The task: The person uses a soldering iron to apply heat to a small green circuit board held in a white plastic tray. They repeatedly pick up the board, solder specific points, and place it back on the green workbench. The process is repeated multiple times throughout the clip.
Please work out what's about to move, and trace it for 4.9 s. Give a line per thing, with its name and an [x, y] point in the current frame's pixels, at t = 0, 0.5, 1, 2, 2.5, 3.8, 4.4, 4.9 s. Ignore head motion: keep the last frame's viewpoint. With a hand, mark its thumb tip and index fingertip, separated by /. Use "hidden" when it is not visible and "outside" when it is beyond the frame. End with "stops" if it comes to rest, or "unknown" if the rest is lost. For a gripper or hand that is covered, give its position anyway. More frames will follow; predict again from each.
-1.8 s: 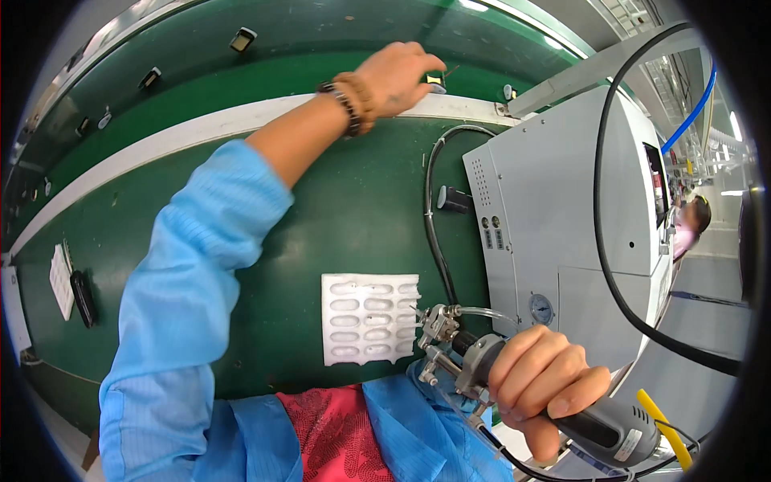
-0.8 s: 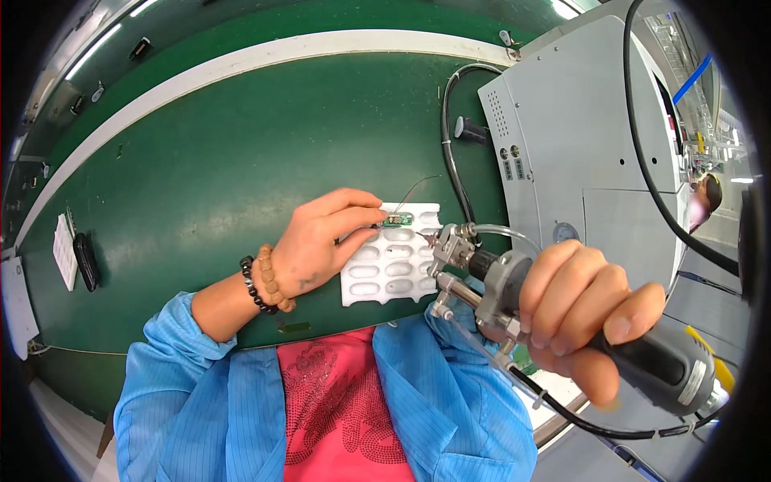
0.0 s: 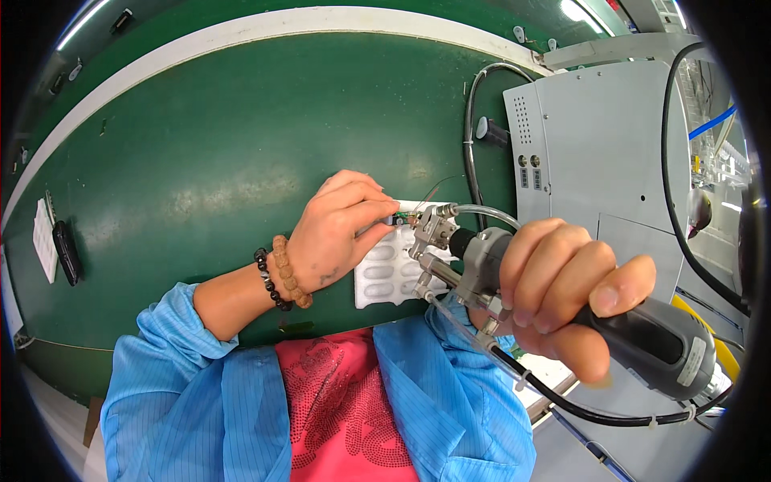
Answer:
gray corded soldering tool with metal feeder: [566, 295] [570, 295] [640, 365] [688, 251] [704, 184] [733, 207] [707, 247] [602, 479]
small green circuit board assembly: [404, 218] [406, 221] [407, 217] [394, 206] [388, 211] [396, 204] stops
left hand: [386, 229]/[397, 207] [385, 231]/[396, 209] [383, 226]/[391, 206] [369, 223]/[384, 188] [364, 227]/[379, 192] [370, 223]/[382, 190] [389, 225]/[393, 175] [366, 372]/[376, 362]
right hand: [582, 404]/[607, 304] [565, 387]/[593, 286] [620, 396]/[643, 343] [671, 308]/[657, 222] [700, 168]/[678, 130] [736, 211]/[711, 164] [703, 215]/[704, 172] outside/[636, 468]

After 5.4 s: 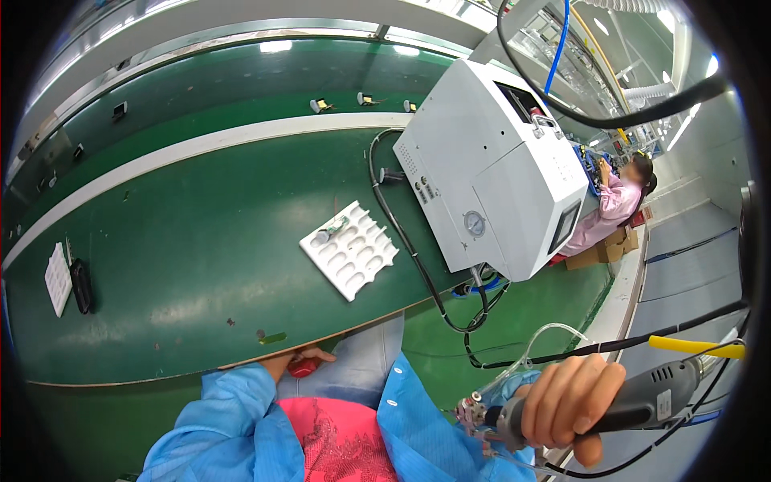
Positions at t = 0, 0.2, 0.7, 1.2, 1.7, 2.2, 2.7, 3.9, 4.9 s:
gray corded soldering tool with metal feeder: [584, 406] [606, 348] [656, 231] [619, 222] [627, 216] [577, 269] [537, 275] [489, 243] [422, 200]
white plastic slotted tray: [349, 249] [349, 249] [349, 249] [349, 249] [349, 249] [349, 249] [349, 249] [347, 253] [336, 258]
left hand: [327, 354]/[321, 351] [325, 352]/[318, 349] [317, 359]/[309, 357] [312, 362]/[303, 360] [312, 360]/[303, 357] [318, 351]/[310, 346] [317, 347]/[310, 341] [352, 298]/[352, 285] [317, 255]/[316, 236]
right hand: [588, 455]/[585, 419] [629, 400]/[615, 369] [691, 246]/[674, 239] [669, 213]/[656, 219] [666, 212]/[653, 214] [616, 293]/[608, 267] [592, 296]/[565, 256] [486, 226]/[494, 199] [482, 215]/[455, 170]

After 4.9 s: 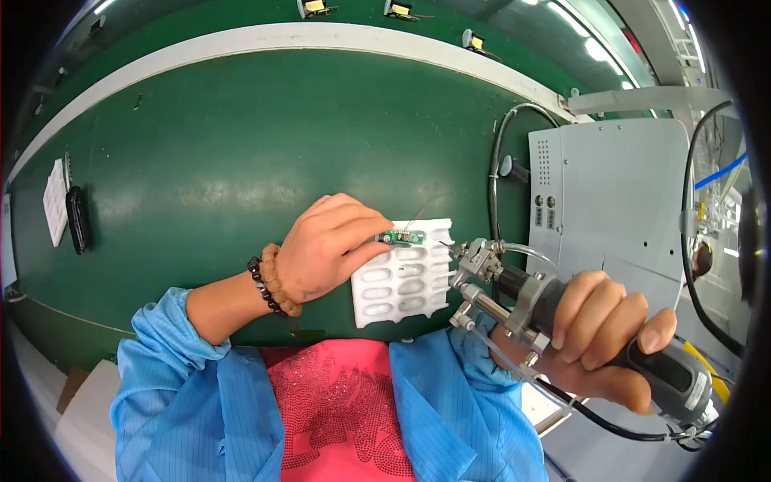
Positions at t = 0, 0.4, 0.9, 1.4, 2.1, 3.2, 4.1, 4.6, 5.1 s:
gray corded soldering tool with metal feeder: [584, 328] [587, 334] [602, 342] [587, 340] [586, 341] [541, 306] [529, 283] [603, 369] [610, 350]
small green circuit board assembly: [399, 237] [399, 237] outside hidden hidden hidden hidden outside outside
small green circuit board assembly: [313, 7] [313, 7] [313, 7] outside [414, 237] [411, 236] [405, 234] [402, 232] outside
small green circuit board assembly: [399, 10] [399, 10] [399, 10] [399, 10] [399, 10] [399, 10] [399, 10] [399, 10] [248, 1]
left hand: [381, 250]/[389, 226] [381, 249]/[388, 224] outside [261, 4]/outside [392, 247]/[402, 224] [394, 250]/[402, 227] [390, 250]/[398, 225] [392, 236]/[397, 207] [243, 7]/outside
right hand: [625, 430]/[650, 344] [615, 433]/[641, 353] [627, 429]/[646, 360] [616, 436]/[642, 366] [608, 451]/[640, 370] [575, 442]/[605, 324] [573, 408]/[590, 292] [633, 458]/[657, 398] [614, 441]/[638, 373]

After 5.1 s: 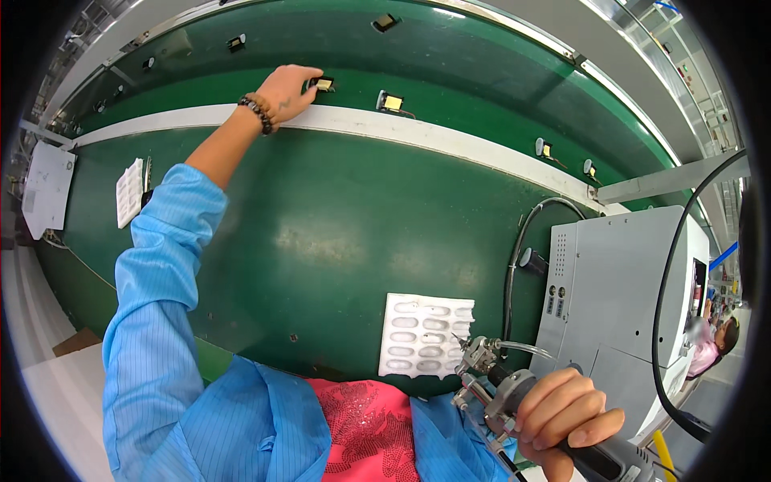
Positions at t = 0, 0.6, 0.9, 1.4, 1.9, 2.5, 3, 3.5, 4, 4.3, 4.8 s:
gray corded soldering tool with metal feeder: [557, 419] [551, 425] [536, 421] [506, 379] [493, 370] [534, 422] [542, 436] [548, 434] [535, 427] [524, 398] [495, 362]
small green circuit board assembly: [322, 84] [428, 284] [434, 309] [435, 312] [433, 313] [431, 309] [374, 66] stops
small green circuit board assembly: [390, 102] [390, 102] [390, 102] [390, 102] [390, 102] [390, 102] [344, 83] [313, 73] [432, 307] [431, 311] [422, 305]
left hand: [317, 83]/[319, 69] [405, 287]/[416, 268] [418, 320]/[427, 305] [415, 320]/[421, 300] [413, 321]/[422, 300] [417, 318]/[420, 300] [349, 81]/[338, 68] [310, 84]/[309, 69] [416, 312]/[425, 296] [414, 317]/[422, 299] [408, 316]/[418, 294]
right hand: outside/[579, 442] outside/[578, 448] outside/[569, 447] outside/[537, 399] [490, 476]/[525, 388] outside/[584, 449] outside/[575, 462] outside/[568, 454] outside/[570, 452] outside/[562, 421] [508, 480]/[538, 378]

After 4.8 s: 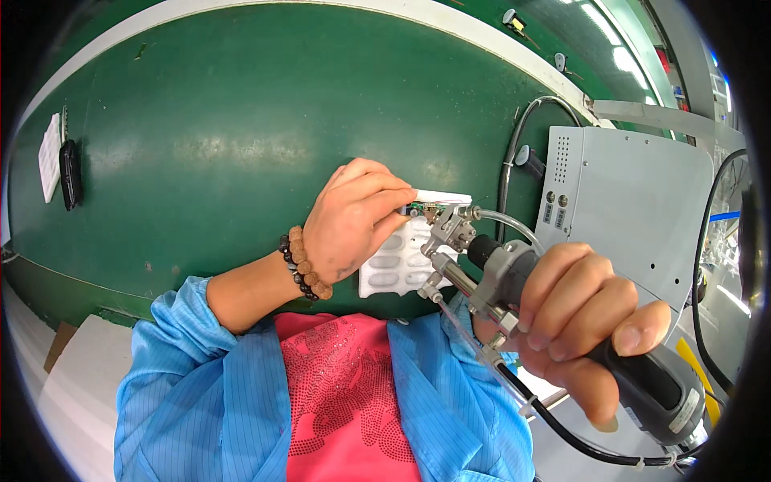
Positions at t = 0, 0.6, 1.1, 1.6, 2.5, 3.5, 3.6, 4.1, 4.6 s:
gray corded soldering tool with metal feeder: [569, 313] [559, 303] [606, 394] [606, 372] [596, 357] [576, 311] [572, 306] [610, 329] [618, 373]
small green circuit board assembly: [422, 210] [404, 200] [448, 236] hidden hidden hidden hidden hidden hidden
small green circuit board assembly: [494, 8] [494, 8] [494, 8] [494, 8] [449, 224] [424, 209] [420, 209] [428, 215] [436, 195]
left hand: [398, 220]/[412, 194] [395, 220]/[409, 193] [400, 213]/[408, 181] outside [414, 219]/[429, 199] [409, 223]/[413, 199] [407, 222]/[411, 199] [410, 222]/[415, 199] [399, 180]/[400, 150]
right hand: [584, 445]/[632, 348] [576, 436]/[615, 336] [613, 465]/[640, 423] [585, 441]/[616, 381] [598, 447]/[634, 385] [590, 427]/[628, 332] [582, 423]/[622, 328] [582, 407]/[610, 334] [613, 425]/[634, 378]

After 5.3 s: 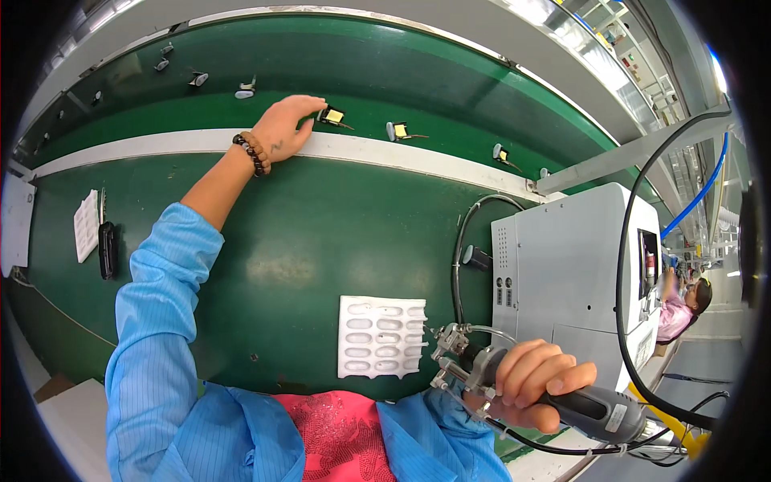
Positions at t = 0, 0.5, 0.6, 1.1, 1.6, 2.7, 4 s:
gray corded soldering tool with metal feeder: [540, 386] [561, 392] [561, 392] [541, 385] [529, 393] [448, 355] [525, 392]
small green circuit board assembly: [331, 116] [346, 112] [373, 162] [354, 291] [385, 310] [375, 309] [228, 69]
small green circuit board assembly: [398, 130] [398, 130] [398, 130] [398, 130] [398, 130] hidden [306, 116]
left hand: [313, 121]/[325, 104] [339, 129]/[342, 105] [357, 176]/[359, 151] [347, 303]/[349, 280] [372, 315]/[379, 290] [375, 319]/[380, 298] [305, 120]/[305, 106]
right hand: [545, 435]/[556, 389] [546, 441]/[556, 391] [546, 441]/[556, 393] [548, 437]/[562, 386] [546, 453]/[561, 395] [440, 417]/[474, 352] [538, 448]/[556, 396]

